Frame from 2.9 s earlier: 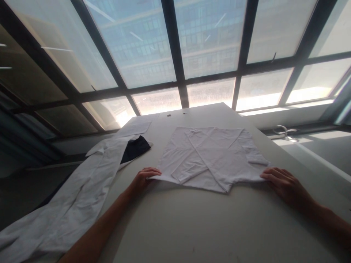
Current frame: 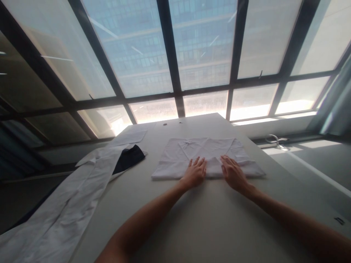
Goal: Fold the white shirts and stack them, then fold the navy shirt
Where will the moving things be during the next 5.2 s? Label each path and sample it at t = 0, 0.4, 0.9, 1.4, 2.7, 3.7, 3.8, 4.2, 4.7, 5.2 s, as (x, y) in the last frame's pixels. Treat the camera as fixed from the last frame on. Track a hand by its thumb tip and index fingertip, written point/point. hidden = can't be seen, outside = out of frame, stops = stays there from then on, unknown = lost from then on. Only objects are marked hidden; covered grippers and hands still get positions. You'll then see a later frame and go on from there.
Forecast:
white T-shirt: (206, 158) (206, 158) (206, 158) (206, 158) (205, 158) (205, 168) stops
right hand: (223, 166)/(218, 158) (210, 171)/(210, 161) (239, 163)/(237, 153) (231, 172)/(231, 162) (231, 179)/(223, 176) (205, 182)/(196, 171) (202, 182)/(196, 169) (218, 172)/(216, 162) (234, 166)/(232, 156) (237, 152)/(234, 148)

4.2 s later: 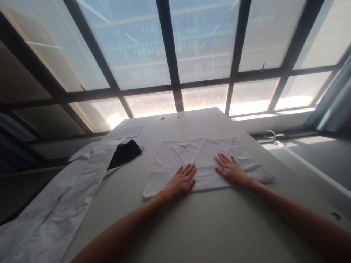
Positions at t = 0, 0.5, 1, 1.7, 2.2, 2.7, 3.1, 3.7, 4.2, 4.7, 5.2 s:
left hand: (195, 181)/(198, 168) (171, 186)/(174, 171) (158, 161)/(159, 154) (166, 142)/(165, 142) (163, 136)/(162, 135) (157, 156)/(159, 155) (158, 164)/(159, 166) (161, 161)/(167, 157) (196, 159)/(196, 152) (166, 159)/(164, 153) (210, 159)/(210, 149)
right hand: (216, 168)/(215, 157) (233, 162)/(231, 151) (236, 147)/(233, 144) (227, 139)/(225, 138) (231, 137)/(230, 138) (238, 149)/(236, 150) (240, 153)/(236, 154) (241, 154)/(236, 154) (245, 155)/(236, 153) (241, 154)/(237, 155) (200, 147)/(201, 142)

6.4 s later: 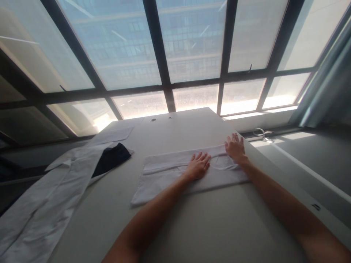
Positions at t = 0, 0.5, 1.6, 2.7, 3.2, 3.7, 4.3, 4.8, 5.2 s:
white T-shirt: (190, 172) (190, 172) (190, 172) (196, 171) (187, 173) (181, 172) stops
right hand: (226, 142)/(227, 136) (207, 156)/(206, 149) (217, 143)/(213, 141) (236, 153)/(233, 151) (221, 148)/(218, 143) (213, 145)/(209, 144) (219, 178)/(208, 169) (213, 185)/(202, 176) (211, 158)/(207, 151)

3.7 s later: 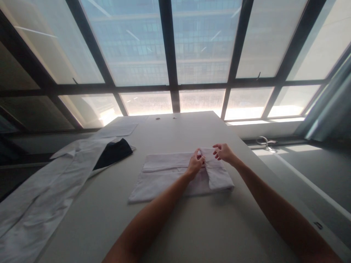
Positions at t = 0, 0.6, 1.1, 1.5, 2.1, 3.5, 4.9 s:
left hand: (206, 155)/(203, 149) (207, 159)/(205, 152) (201, 162)/(202, 154) (220, 179)/(217, 165) (210, 170)/(210, 161) (190, 156)/(191, 150) (145, 170)/(142, 166)
right hand: (215, 149)/(211, 148) (219, 184)/(208, 173) (212, 191)/(201, 179) (212, 162)/(208, 155) (213, 151)/(211, 144) (198, 164)/(198, 156) (197, 162)/(196, 154)

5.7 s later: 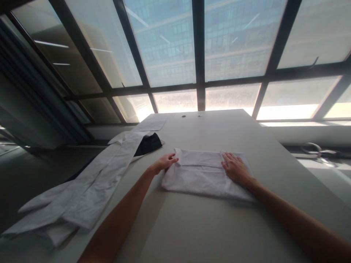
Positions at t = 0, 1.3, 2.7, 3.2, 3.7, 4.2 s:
white T-shirt: (206, 174) (220, 172) (219, 173) (221, 173) stops
left hand: (180, 159)/(178, 159) (213, 165)/(214, 161) (209, 167)/(212, 158) (192, 190)/(197, 173) (188, 192)/(200, 175) (193, 190)/(196, 190)
right hand: (223, 162)/(222, 154) (221, 162)/(221, 154) (222, 162)/(221, 154) (209, 198)/(198, 180) (212, 186)/(209, 189) (214, 200)/(213, 199)

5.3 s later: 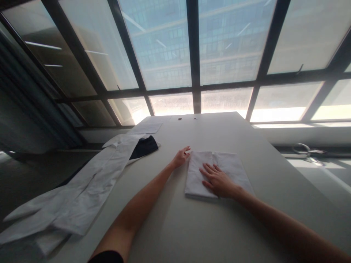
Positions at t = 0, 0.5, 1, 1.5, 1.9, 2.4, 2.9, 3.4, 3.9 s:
left hand: (190, 153)/(191, 147) (194, 149)/(197, 149) (203, 159)/(202, 152) (207, 166)/(208, 157) (201, 158)/(199, 151) (211, 165)/(213, 157) (216, 165)/(212, 155) (217, 167)/(216, 158) (221, 170)/(220, 159)

